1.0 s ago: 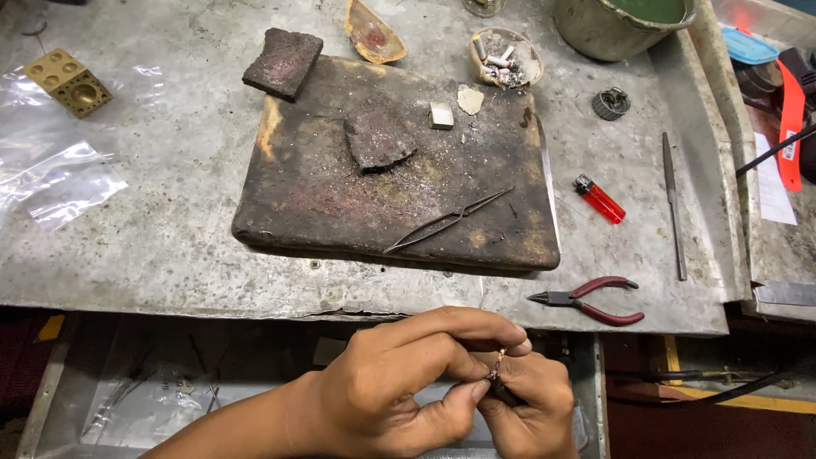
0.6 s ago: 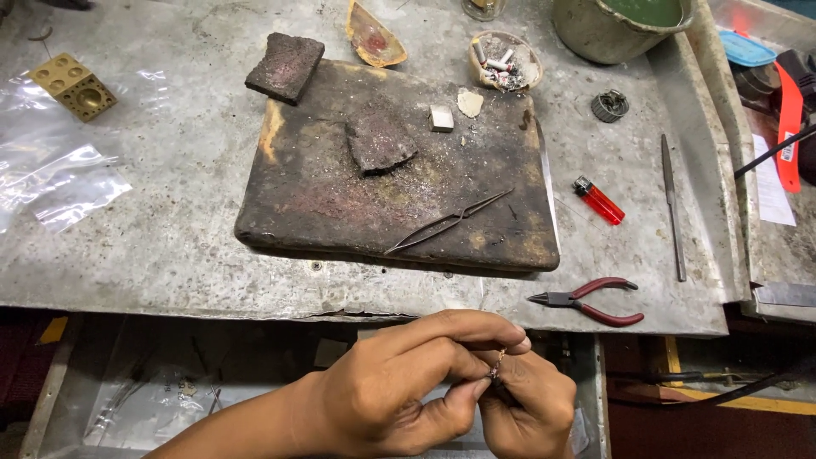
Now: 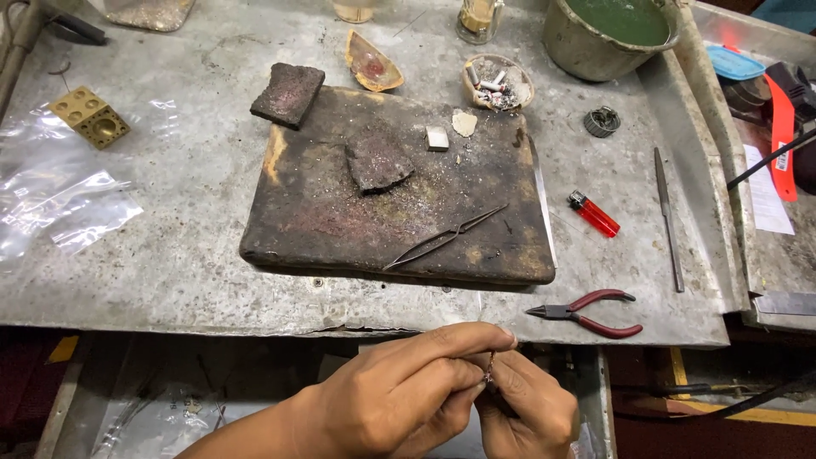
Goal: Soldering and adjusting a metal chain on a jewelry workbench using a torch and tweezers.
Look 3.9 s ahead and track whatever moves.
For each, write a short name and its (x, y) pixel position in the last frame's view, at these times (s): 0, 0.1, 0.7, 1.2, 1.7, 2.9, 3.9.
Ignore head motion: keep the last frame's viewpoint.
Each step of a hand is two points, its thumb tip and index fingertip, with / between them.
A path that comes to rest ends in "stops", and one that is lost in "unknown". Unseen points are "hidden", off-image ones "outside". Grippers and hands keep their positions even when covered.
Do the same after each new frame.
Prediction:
small gold chain piece: (490, 367) (489, 367) (492, 364) (498, 367) (498, 365) (504, 373) (505, 374)
left hand: (472, 386)/(473, 374) (472, 382)/(475, 374) (476, 387)/(473, 372) (482, 391)/(474, 371) (480, 384)/(482, 366) (489, 391)/(489, 375) (492, 398)/(491, 376)
right hand: (468, 372)/(463, 358) (465, 373)/(465, 355) (475, 370)/(469, 356) (483, 368)/(470, 350) (479, 371)/(470, 359) (489, 379)/(476, 359) (490, 375)/(474, 371)

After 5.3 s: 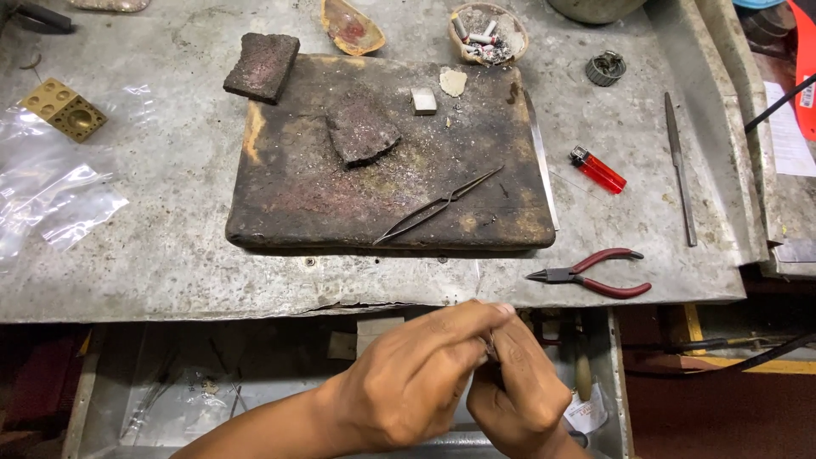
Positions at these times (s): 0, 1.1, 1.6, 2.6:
right hand: (495, 339)/(483, 334) (534, 324)/(508, 316) (529, 321)/(509, 308) (541, 328)/(508, 317)

